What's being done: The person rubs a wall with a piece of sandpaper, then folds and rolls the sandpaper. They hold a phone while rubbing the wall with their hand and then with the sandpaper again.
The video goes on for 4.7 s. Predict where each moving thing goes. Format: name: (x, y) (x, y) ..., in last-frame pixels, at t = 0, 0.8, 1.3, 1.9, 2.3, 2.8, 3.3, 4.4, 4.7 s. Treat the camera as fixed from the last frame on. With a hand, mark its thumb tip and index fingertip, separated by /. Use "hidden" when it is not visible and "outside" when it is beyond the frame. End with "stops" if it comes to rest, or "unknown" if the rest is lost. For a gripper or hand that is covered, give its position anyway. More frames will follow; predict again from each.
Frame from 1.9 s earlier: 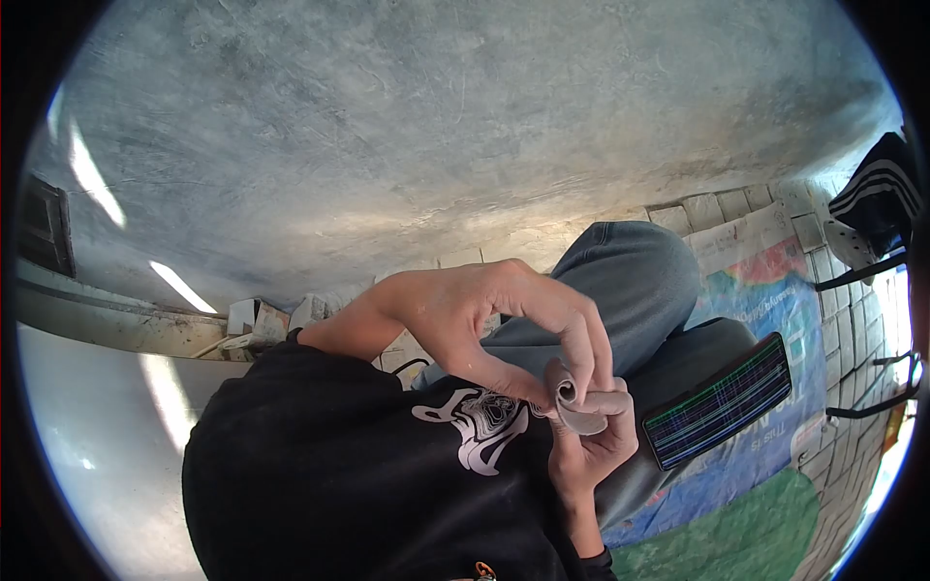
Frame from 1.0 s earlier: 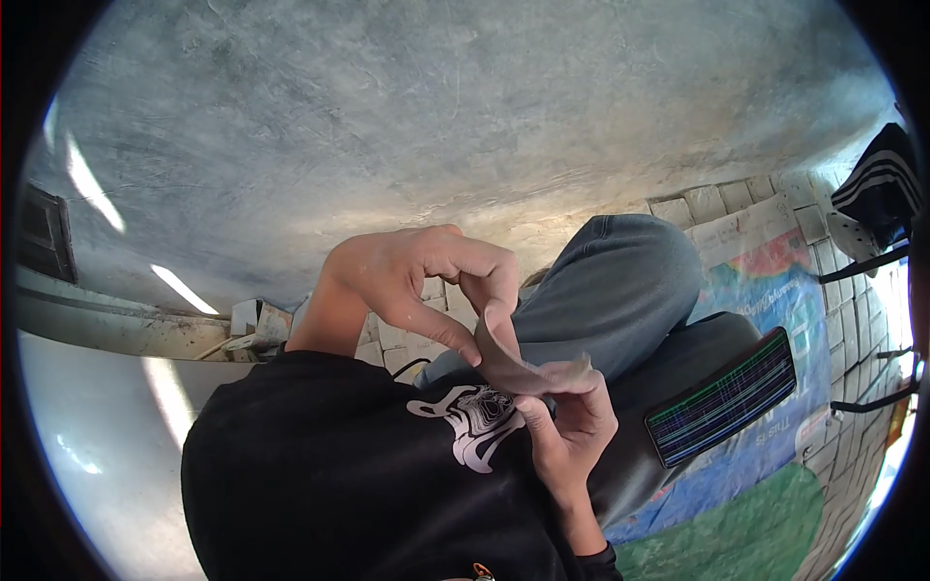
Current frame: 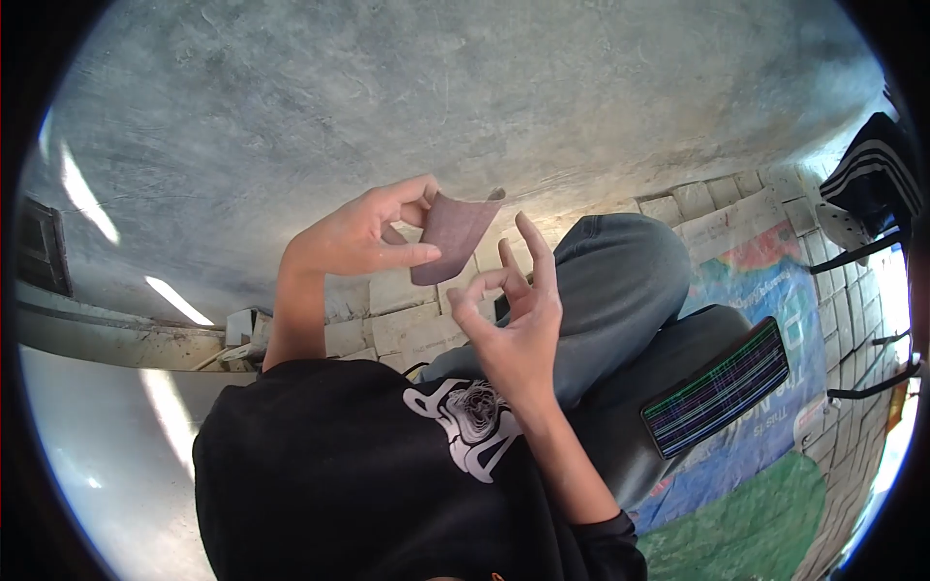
brown piece of sandpaper: (453, 237) (454, 235) (446, 236) (482, 245) (464, 243) (460, 263) (472, 271) (460, 284) (485, 268)
left hand: (436, 261)/(446, 217) (433, 260)/(444, 219) (421, 257)/(436, 217) (453, 270)/(471, 216) (440, 254)/(458, 204) (442, 265)/(467, 232) (442, 288)/(469, 235) (423, 286)/(440, 252) (453, 273)/(483, 234)
right hand: (454, 295)/(503, 224) (438, 303)/(521, 209) (444, 289)/(517, 220) (453, 284)/(476, 248) (459, 274)/(484, 238) (461, 294)/(476, 266) (487, 283)/(482, 273) (471, 307)/(487, 291) (497, 285)/(522, 253)

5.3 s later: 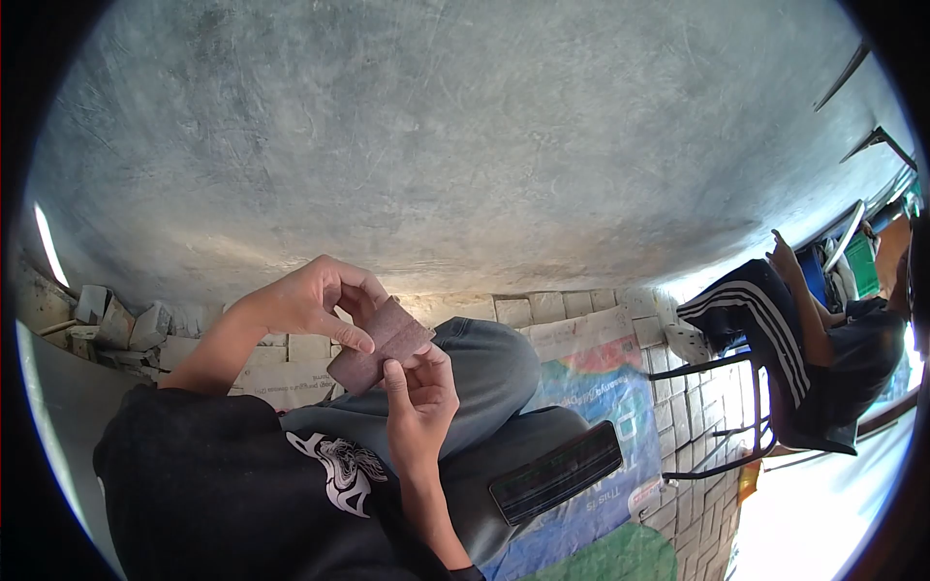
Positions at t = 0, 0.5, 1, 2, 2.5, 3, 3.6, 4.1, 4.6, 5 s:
brown piece of sandpaper: (381, 346) (382, 347) (380, 344) (390, 345) (391, 339) (389, 341) (402, 343) (401, 344) (414, 341) (401, 342)
left hand: (363, 355)/(385, 315) (372, 350)/(380, 313) (374, 348)/(373, 309) (369, 356)/(389, 316) (379, 342)/(395, 308) (376, 342)/(398, 310) (393, 344)/(413, 317) (389, 344)/(411, 325) (399, 360)/(419, 343) (398, 352)/(418, 325)
right hand: (389, 362)/(405, 343) (387, 364)/(412, 346) (384, 362)/(405, 356) (395, 361)/(411, 347) (400, 352)/(412, 338) (395, 356)/(405, 335) (415, 356)/(423, 340) (410, 357)/(423, 343) (408, 354)/(418, 343) (401, 355)/(412, 337)

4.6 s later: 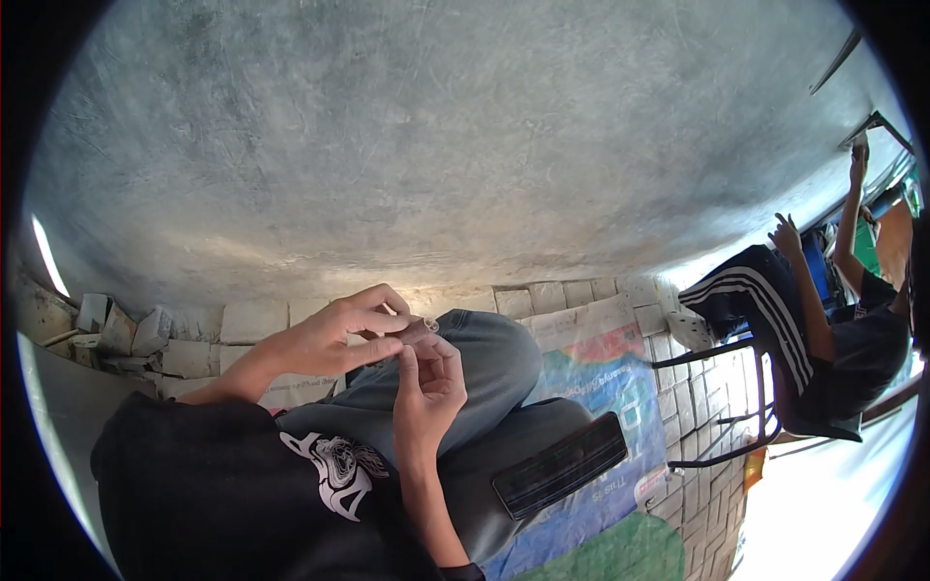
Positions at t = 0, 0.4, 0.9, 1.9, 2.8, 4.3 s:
brown piece of sandpaper: (411, 333) (399, 334) (395, 330) (320, 153) hidden hidden
left hand: (396, 352)/(416, 335) (395, 344)/(414, 317) (386, 340)/(404, 311) (327, 167)/(331, 134) (392, 19)/outside unknown
right hand: (406, 347)/(416, 334) (398, 347)/(409, 329) (383, 345)/(402, 336) (422, 359)/(431, 336) (411, 369)/(399, 357) (407, 366)/(396, 357)

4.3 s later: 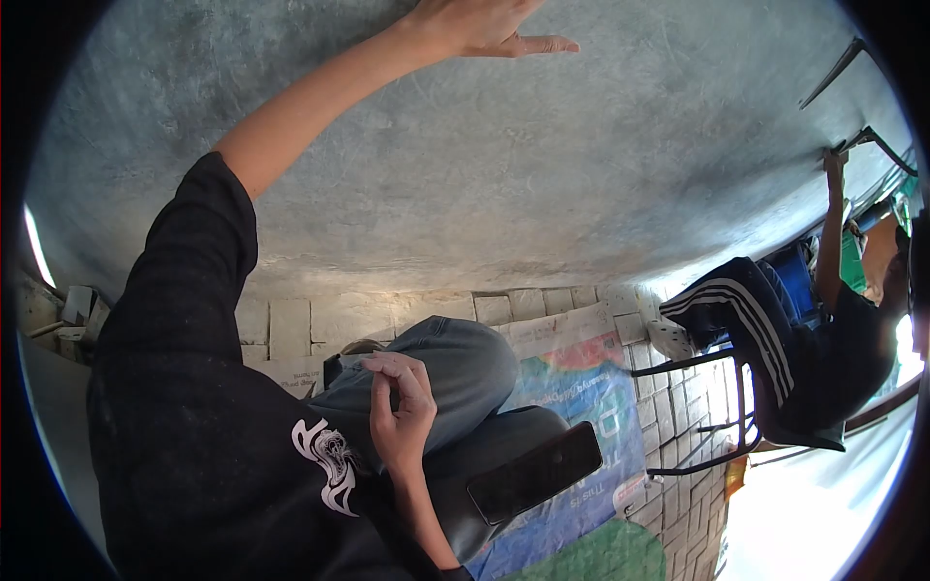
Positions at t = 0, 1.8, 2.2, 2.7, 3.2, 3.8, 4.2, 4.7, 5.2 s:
right hand: (381, 371)/(370, 363) (531, 478)/(567, 477) (507, 467)/(540, 471) (528, 478)/(560, 487) (534, 477)/(599, 484) (531, 474)/(594, 477) (554, 482)/(602, 476) (546, 475)/(596, 469) unknown

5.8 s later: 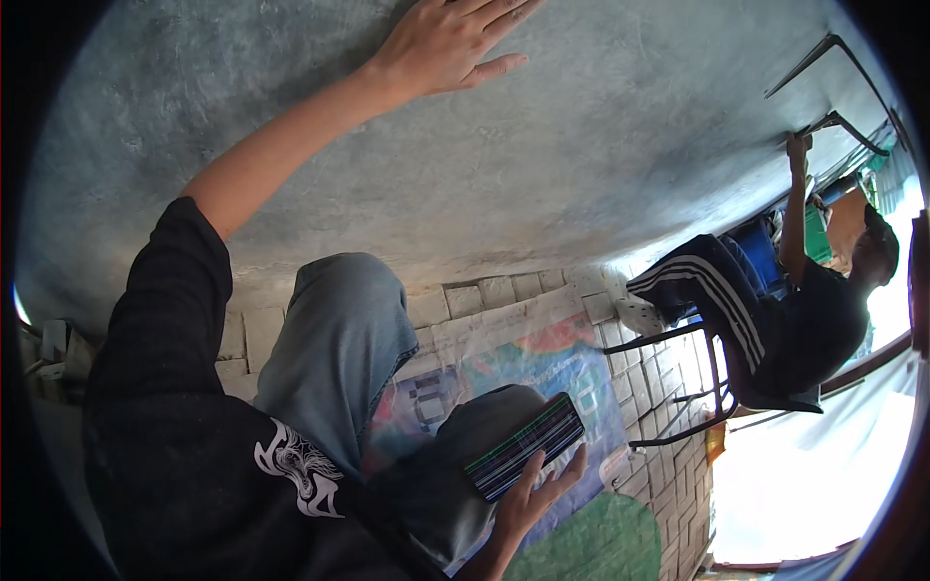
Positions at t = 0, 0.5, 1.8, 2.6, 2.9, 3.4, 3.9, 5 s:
brown piece of sandpaper: hidden hidden (165, 101) hidden hidden (117, 99) (109, 81) (385, 29)
black smartphone: (525, 446) hidden (523, 440) (528, 437) (528, 438) (559, 481) (535, 553) (464, 547)

